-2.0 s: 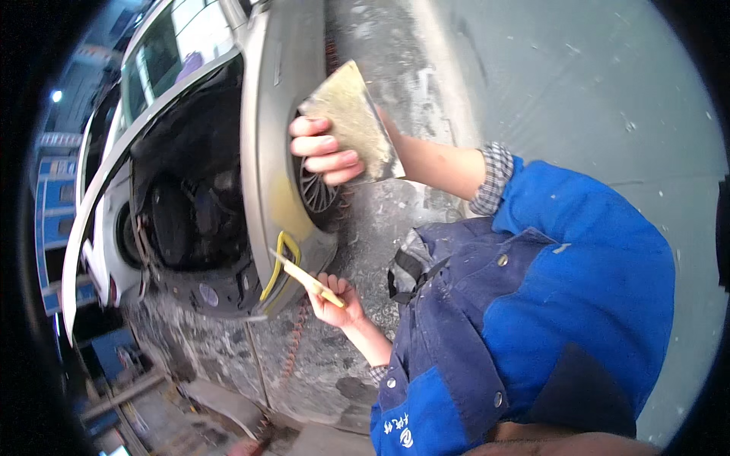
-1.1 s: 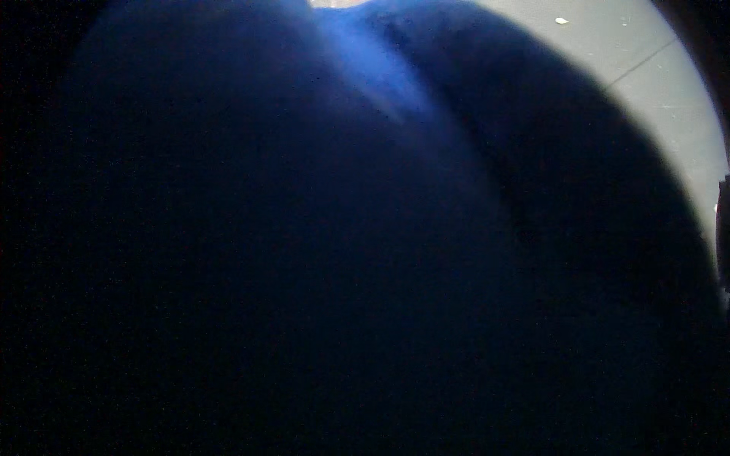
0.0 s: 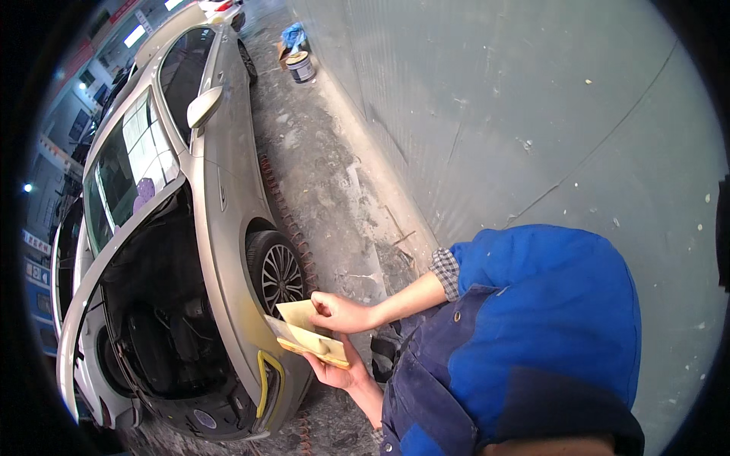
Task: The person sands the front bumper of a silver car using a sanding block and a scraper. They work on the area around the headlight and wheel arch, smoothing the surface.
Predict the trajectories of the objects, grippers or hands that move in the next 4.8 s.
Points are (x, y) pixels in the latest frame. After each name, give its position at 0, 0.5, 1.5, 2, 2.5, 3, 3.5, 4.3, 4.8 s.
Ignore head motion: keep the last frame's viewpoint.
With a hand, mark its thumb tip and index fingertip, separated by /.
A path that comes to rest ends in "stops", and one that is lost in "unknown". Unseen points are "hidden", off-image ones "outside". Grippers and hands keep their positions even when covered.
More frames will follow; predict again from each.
wide metal scraper with yellow handle: (310, 343) (289, 365) (308, 331) (293, 330) (294, 332) (308, 320) (303, 313) (295, 311) (308, 305)
flat beige putty spreader: (300, 316) (279, 341) (296, 298) (324, 296) (339, 295) (322, 274) (338, 292) (343, 275) (321, 240)
left hand: (302, 354)/(296, 329) (285, 378)/(270, 353) (295, 352)/(291, 324) (295, 346)/(284, 337) (293, 344)/(282, 341) (303, 332)/(294, 325) (305, 324)/(297, 316) (294, 322)/(285, 320) (303, 319)/(295, 308)
right hand: (307, 321)/(315, 313) (409, 113)/(408, 103) (301, 319)/(288, 313) (341, 316)/(334, 322) (354, 310)/(349, 318) (341, 290)/(333, 294) (357, 305)/(350, 313) (355, 294)/(350, 301) (333, 258)/(325, 262)

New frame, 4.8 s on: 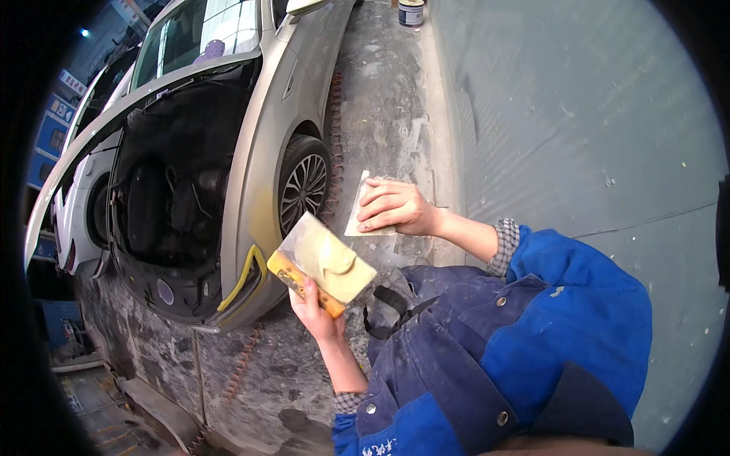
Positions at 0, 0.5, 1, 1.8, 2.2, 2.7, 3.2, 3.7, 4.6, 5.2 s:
wide metal scraper with yellow handle: (321, 264) (316, 242) (330, 261) (327, 260) (328, 258) (324, 255) (314, 247) (322, 258) (320, 240) (330, 256)
flat beige putty spreader: (368, 209) (367, 248) (358, 234) (361, 256) (359, 226) (362, 253) (362, 240) (359, 248) (368, 243) (364, 256)
left hand: (309, 277)/(305, 260) (320, 255)/(314, 252) (319, 274)/(319, 257) (318, 275)/(314, 259) (323, 272)/(309, 261) (318, 270)/(311, 253) (323, 267)/(308, 258) (319, 274)/(314, 257) (327, 254)/(316, 251) (324, 272)/(321, 256)
right hand: (371, 233)/(361, 234) (370, 272)/(364, 273) (371, 257)/(361, 262) (374, 271)/(365, 280) (370, 255)/(361, 255) (377, 269)/(365, 275) (368, 267)/(363, 268) (375, 262)/(365, 271) (372, 267)/(363, 268) (381, 274)/(371, 280)

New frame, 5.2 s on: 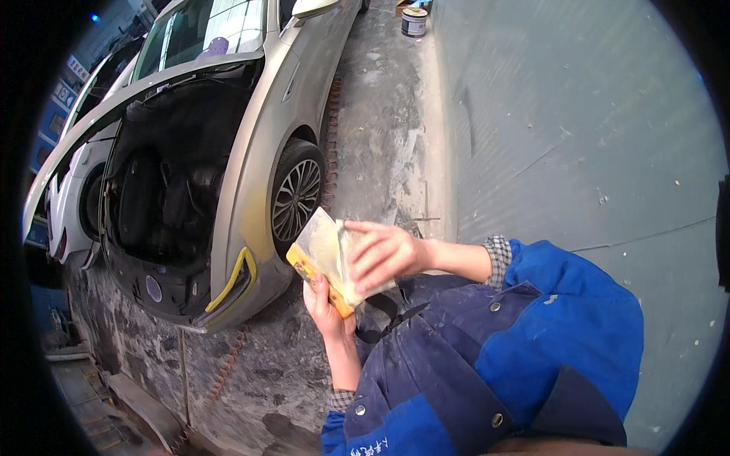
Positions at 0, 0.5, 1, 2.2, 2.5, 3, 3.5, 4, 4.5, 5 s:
wide metal scraper with yellow handle: (323, 261) (311, 255) (325, 264) (322, 277) (317, 250) (301, 268) (320, 275) (301, 281) (284, 282) (298, 265)
flat beige putty spreader: (358, 262) (359, 242) (354, 239) (359, 210) (357, 238) (367, 248) (353, 235) (337, 217) (341, 278) (369, 261)
left hand: (317, 276)/(314, 261) (316, 274)/(300, 264) (313, 279)/(307, 261) (311, 287)/(302, 272) (324, 265)/(311, 258) (294, 279)/(283, 273) (306, 289)/(304, 268) (289, 295)/(276, 277) (276, 296)/(276, 279) (284, 280)/(290, 260)
right hand: (375, 281)/(364, 286) (367, 268)/(361, 270) (370, 263)/(362, 266) (362, 236)/(352, 236) (357, 266)/(346, 269) (373, 273)/(361, 279) (360, 258)/(352, 259) (350, 243)/(328, 220) (356, 276)/(337, 270) (368, 256)/(352, 240)

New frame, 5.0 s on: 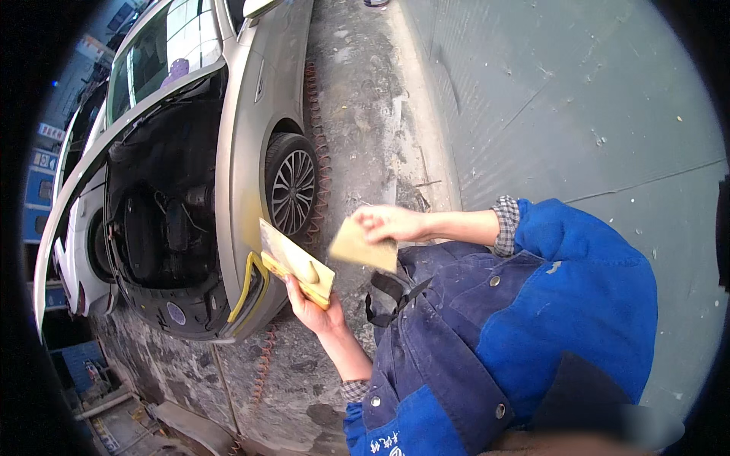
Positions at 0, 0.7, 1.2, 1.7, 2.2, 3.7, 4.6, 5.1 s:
wide metal scraper with yellow handle: (295, 263) (312, 214) (372, 163) (372, 165) (370, 166) hidden (360, 174) (301, 239)
flat beige putty spreader: (364, 245) (360, 249) (398, 199) (397, 203) (395, 202) hidden (391, 212) (353, 245)
left hand: (285, 281)/(288, 259) (302, 267)/(285, 259) (240, 408)/(243, 405) (218, 349)/(219, 343) (212, 328)/(214, 321) (279, 300)/(276, 307) (298, 250)/(290, 237) (283, 269)/(287, 246)
right hand: (361, 241)/(343, 227) (348, 225)/(335, 224) (391, 179)/(383, 181) (392, 180)/(385, 182) (389, 180)/(382, 184) (393, 182)/(384, 183) (385, 191)/(374, 190) (351, 252)/(335, 236)

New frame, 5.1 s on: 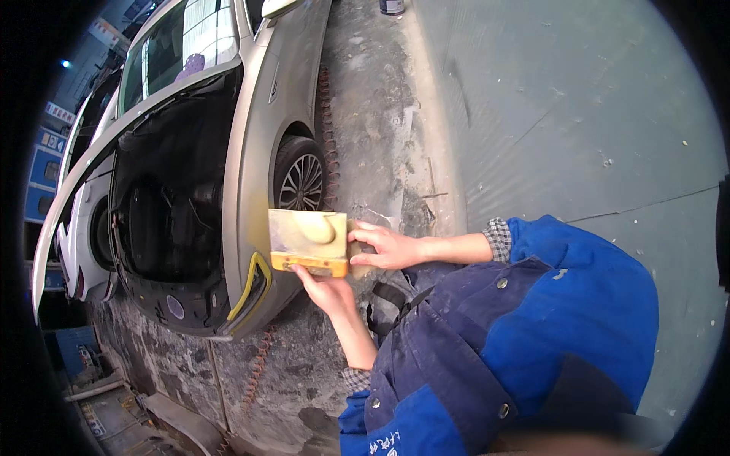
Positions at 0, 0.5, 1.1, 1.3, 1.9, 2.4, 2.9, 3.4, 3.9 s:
wide metal scraper with yellow handle: (308, 242) (295, 261) (311, 259) (327, 257) (300, 259) (316, 277) (298, 259) (308, 266) (313, 275)
flat beige putty spreader: (359, 251) (345, 226) (361, 239) (346, 237) (361, 245) (345, 216) (345, 253) (328, 258) (334, 242)
left hand: (289, 269)/(294, 247) (284, 279)/(274, 262) (308, 267)/(299, 257) (315, 272)/(311, 254) (295, 270)/(284, 264) (307, 288)/(297, 275) (304, 269)/(292, 265) (305, 283)/(298, 265) (305, 289)/(301, 273)
right hand: (357, 257)/(342, 241) (359, 237)/(343, 240) (377, 260)/(364, 270) (366, 253)/(355, 263) (371, 264)/(361, 272) (359, 232)/(345, 240) (356, 270)/(345, 276) (351, 269)/(342, 279) (346, 240)/(322, 219)

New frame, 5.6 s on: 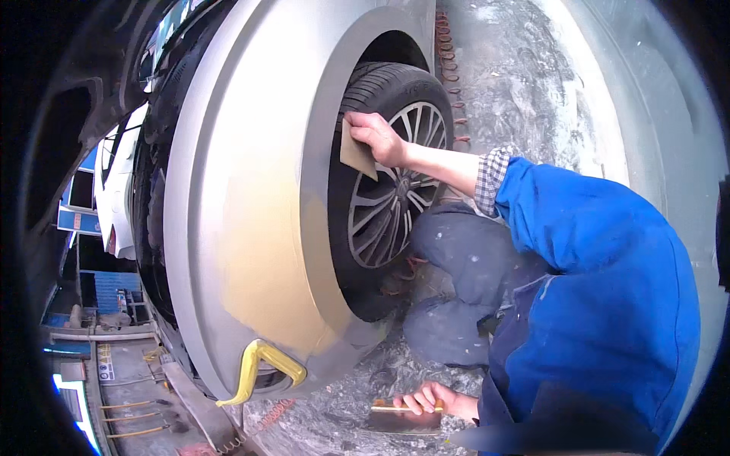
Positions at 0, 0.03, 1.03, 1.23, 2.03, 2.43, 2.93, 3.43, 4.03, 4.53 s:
wide metal scraper with yellow handle: (406, 417) (406, 417) (406, 390) (401, 385) (414, 400) (422, 394) (421, 400) (421, 401) (420, 404) (421, 409)
flat beige putty spreader: (357, 149) (357, 150) (368, 288) (412, 307) (354, 313) (335, 314) (336, 332) (346, 319) (344, 335) (380, 338)
left hand: (393, 410)/(395, 401) (394, 409)/(397, 400) (396, 397)/(387, 383) (394, 393)/(386, 380) (414, 401)/(406, 390) (415, 396)/(409, 386) (415, 401)/(411, 391) (420, 403)/(412, 391) (417, 406)/(412, 394) (417, 408)/(414, 397)
right hand: (348, 133)/(344, 134) (349, 131)/(345, 132) (367, 264)/(362, 263) (407, 290)/(401, 294) (358, 311)/(348, 298) (341, 309)/(330, 297) (338, 328)/(330, 318) (350, 315)/(343, 304) (348, 334)/(342, 326) (390, 329)/(385, 329)

